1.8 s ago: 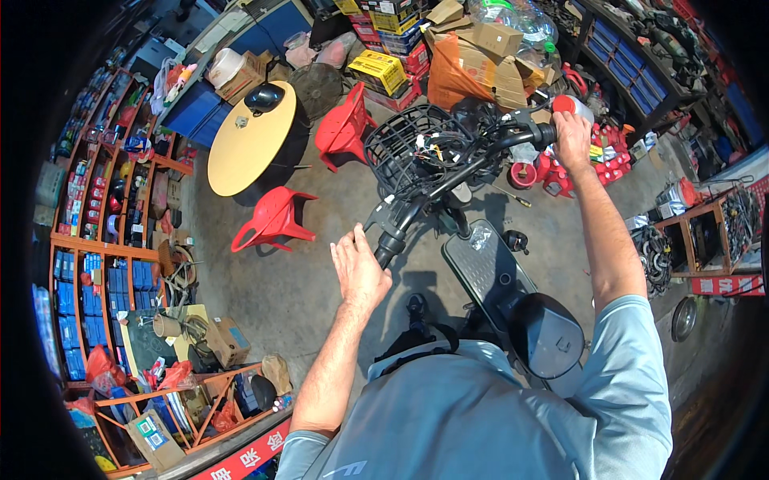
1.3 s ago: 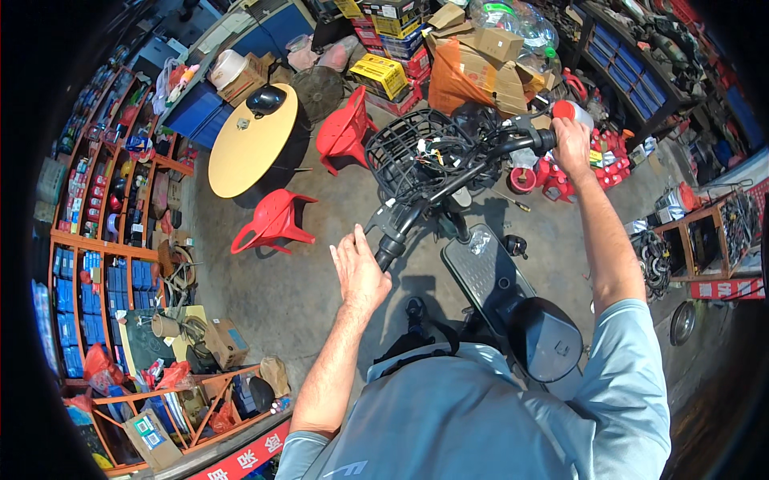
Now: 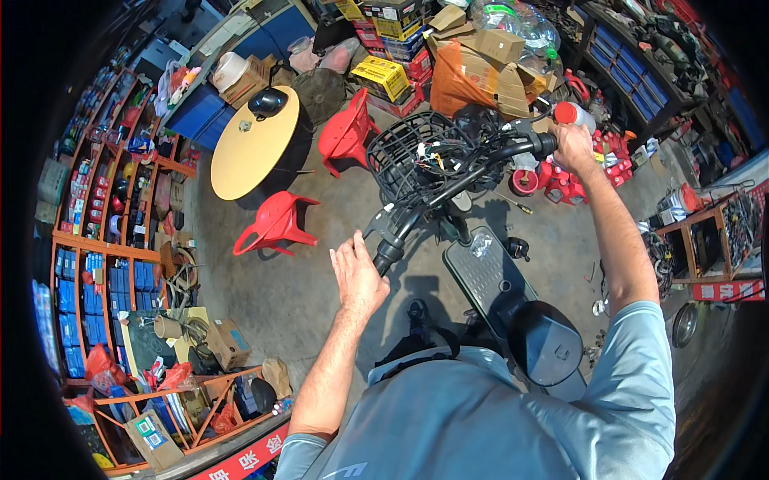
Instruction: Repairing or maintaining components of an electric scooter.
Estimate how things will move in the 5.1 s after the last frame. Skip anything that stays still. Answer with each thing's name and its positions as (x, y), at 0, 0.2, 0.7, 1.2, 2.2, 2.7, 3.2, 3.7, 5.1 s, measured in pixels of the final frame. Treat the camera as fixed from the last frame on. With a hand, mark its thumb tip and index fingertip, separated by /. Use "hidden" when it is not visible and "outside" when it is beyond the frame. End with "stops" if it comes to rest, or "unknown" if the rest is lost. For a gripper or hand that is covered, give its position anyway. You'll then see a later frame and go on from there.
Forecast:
dark green electric scooter with front basket: (469, 238) (469, 238) (469, 238) (467, 236) (467, 237) (455, 226) (450, 221) (445, 229) (437, 223)
right hand: (559, 149)/(554, 140) (559, 147)/(554, 136) (561, 151)/(553, 140) (555, 146)/(552, 139) (552, 149)/(545, 139) (551, 142)/(544, 129) (556, 134)/(544, 118) (559, 133)/(552, 115) (524, 185)/(522, 178)

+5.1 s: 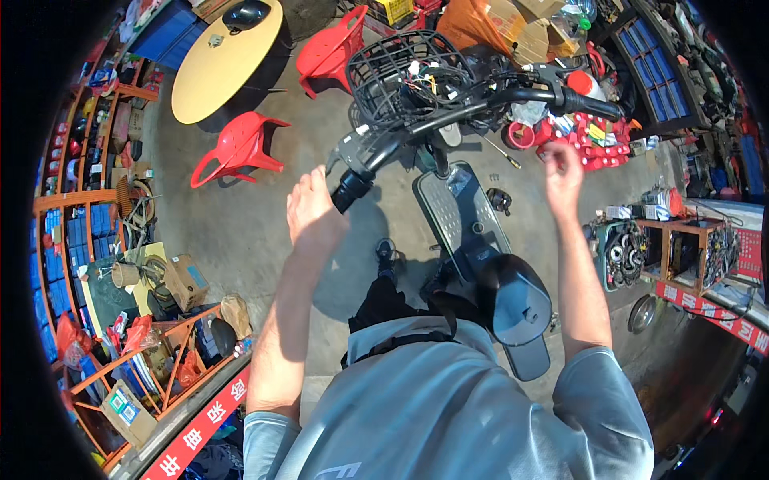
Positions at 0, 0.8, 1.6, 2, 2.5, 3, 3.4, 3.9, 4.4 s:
dark green electric scooter with front basket: (448, 178) (442, 156) (445, 148) (453, 148) stops
left hand: (338, 207)/(321, 168) (344, 206)/(331, 173) (336, 214)/(320, 184) (337, 214)/(320, 183) (329, 221)/(314, 187) (328, 230)/(313, 195) (330, 246)/(311, 214) stops
right hand: (551, 155)/(551, 147) (483, 120)/(480, 117) (459, 128)/(463, 118) (460, 121)/(461, 121) (454, 121)/(452, 130) (453, 119)/(454, 120) (447, 130)/(446, 114) (439, 125)/(438, 122) (439, 123)/(439, 125)

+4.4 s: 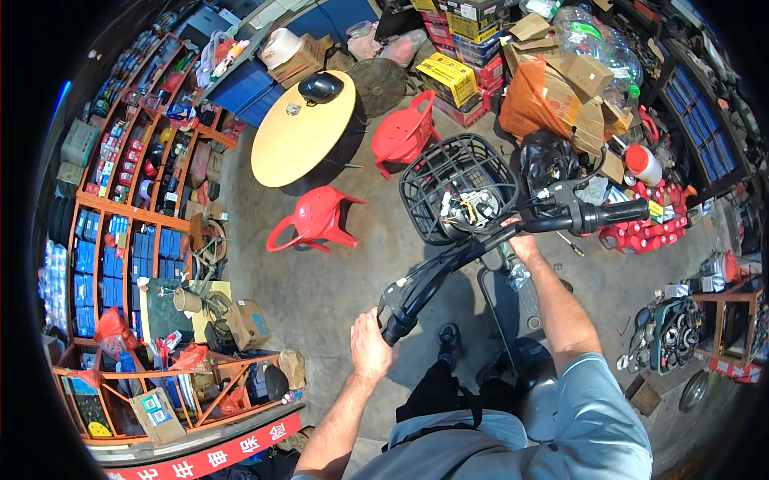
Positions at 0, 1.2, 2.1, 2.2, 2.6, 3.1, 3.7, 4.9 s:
dark green electric scooter with front basket: (505, 259) (495, 260) (493, 261) (498, 260) (494, 262) (497, 261) (500, 274) (493, 286)
right hand: (498, 223)/(497, 224) (503, 215)/(501, 227) (498, 219)/(498, 220) (500, 217)/(500, 219) (498, 221)/(500, 230) (501, 222)/(502, 227) (622, 234)/(629, 210) (612, 200)/(595, 153)

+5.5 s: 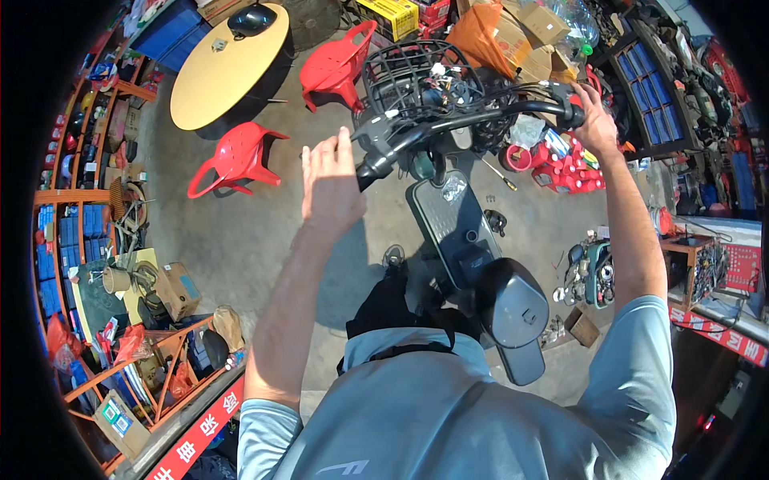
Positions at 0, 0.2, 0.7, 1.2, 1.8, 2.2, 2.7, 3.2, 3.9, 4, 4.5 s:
dark green electric scooter with front basket: (442, 182) (438, 188) (439, 203) (427, 218) (428, 208) (439, 194) (446, 190) (453, 189) stops
left hand: (349, 183)/(343, 133) (371, 203)/(364, 147) (354, 189)/(358, 165) (349, 167)/(349, 154) (351, 175)/(352, 153) (356, 179)/(356, 160) (355, 182)/(355, 160) (352, 185)/(350, 167) (352, 188)/(349, 171) (352, 187)/(348, 171) (355, 185)/(352, 165)
right hand: (579, 124)/(575, 84) (590, 131)/(586, 92) (584, 113)/(579, 78) (590, 106)/(586, 73) (582, 104)/(581, 72) (586, 123)/(582, 82) (583, 125)/(581, 84) (577, 123)/(577, 83) stops

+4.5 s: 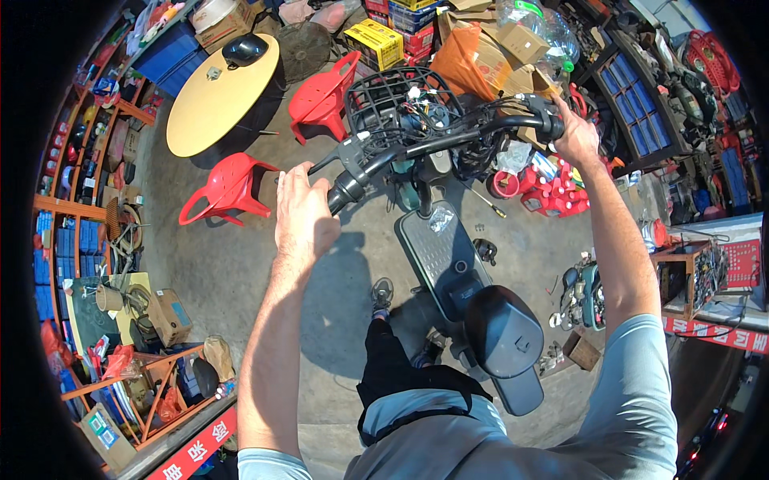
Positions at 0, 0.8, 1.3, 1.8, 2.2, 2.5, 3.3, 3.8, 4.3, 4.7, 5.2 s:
dark green electric scooter with front basket: (433, 214) (431, 206) (415, 190) (410, 212) (397, 223) (391, 230) (392, 218) (392, 191) (389, 171) (398, 173) (424, 177)
left hand: (327, 212)/(323, 192) (311, 213)/(311, 195) (305, 181)/(302, 157) (315, 182)/(318, 154) (326, 191)/(319, 170) (329, 192)/(315, 170) (318, 186)/(314, 167) (335, 191)/(329, 174) (336, 214)/(326, 186) (315, 229)/(305, 206) (298, 231)/(290, 214)
right hand: (554, 139)/(554, 95) (551, 134)/(544, 92) (538, 98)/(527, 61) (553, 105)/(545, 68) (547, 80)/(536, 49) (554, 86)/(542, 55) (552, 90)/(536, 56) (551, 100)/(541, 64) (549, 112)/(540, 71) (533, 112)/(518, 69) (516, 114)/(502, 70)

